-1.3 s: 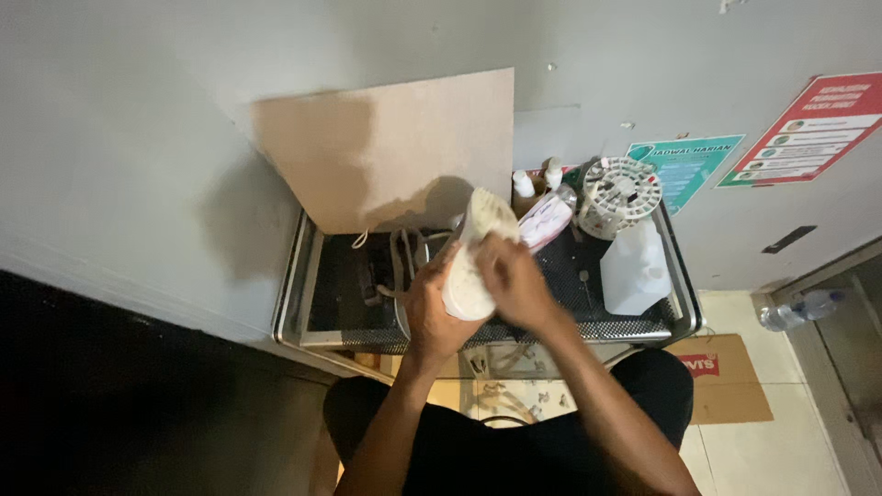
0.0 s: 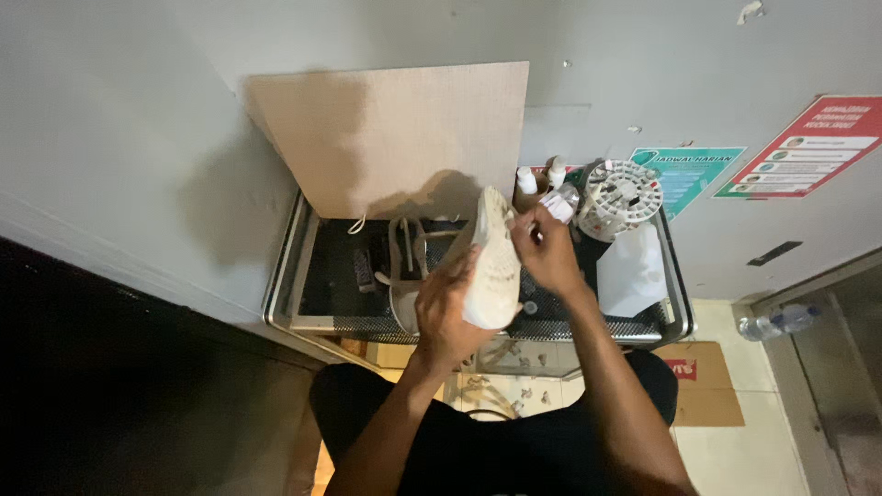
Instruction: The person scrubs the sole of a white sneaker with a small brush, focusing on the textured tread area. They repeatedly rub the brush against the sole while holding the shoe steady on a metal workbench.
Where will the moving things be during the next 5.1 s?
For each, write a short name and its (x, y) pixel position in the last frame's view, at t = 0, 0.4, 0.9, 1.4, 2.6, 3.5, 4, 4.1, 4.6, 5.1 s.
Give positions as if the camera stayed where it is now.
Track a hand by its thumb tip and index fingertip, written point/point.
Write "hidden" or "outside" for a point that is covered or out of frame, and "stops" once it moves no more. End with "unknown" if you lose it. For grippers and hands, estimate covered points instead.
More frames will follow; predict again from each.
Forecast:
white sneaker: (489, 262) (492, 265) (502, 274) (478, 244) (488, 268) (473, 264) (482, 264) (484, 270) (484, 276) (489, 279)
small scrubbing brush: (513, 220) (515, 243) (526, 216) hidden (510, 252) (502, 271) (497, 282) (505, 261) (497, 279) (506, 292)
left hand: (517, 302)/(478, 262) (513, 300)/(475, 253) (529, 322)/(492, 281) (496, 280)/(464, 239) (520, 308)/(477, 274) (489, 302)/(458, 280) (501, 314)/(464, 279) (508, 317)/(462, 291) (507, 328)/(459, 294) (511, 325)/(476, 286)
right hand: (514, 224)/(519, 226) (517, 253)/(522, 244) (532, 217)/(530, 226) (501, 250)/(497, 258) (514, 248)/(516, 248) (492, 285)/(492, 289) (503, 297)/(504, 299) (508, 264)/(509, 269) (496, 281)/(500, 290) (505, 288)/(511, 302)

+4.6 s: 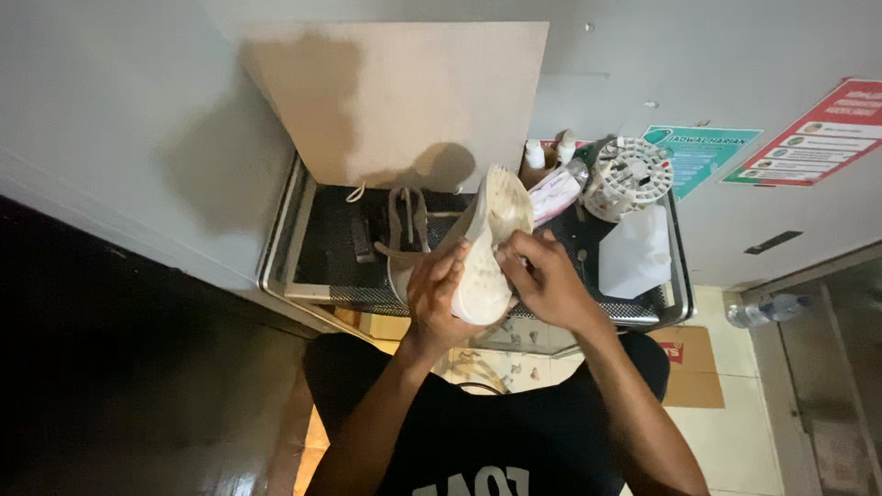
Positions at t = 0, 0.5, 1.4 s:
white sneaker: (489, 248) (493, 251) (471, 260)
small scrubbing brush: (500, 252) (508, 266) (524, 263)
left hand: (509, 302)/(463, 265) (512, 299)/(480, 258) (469, 288)/(491, 217)
right hand: (499, 254)/(504, 263) (507, 262)/(513, 276) (529, 263)/(528, 257)

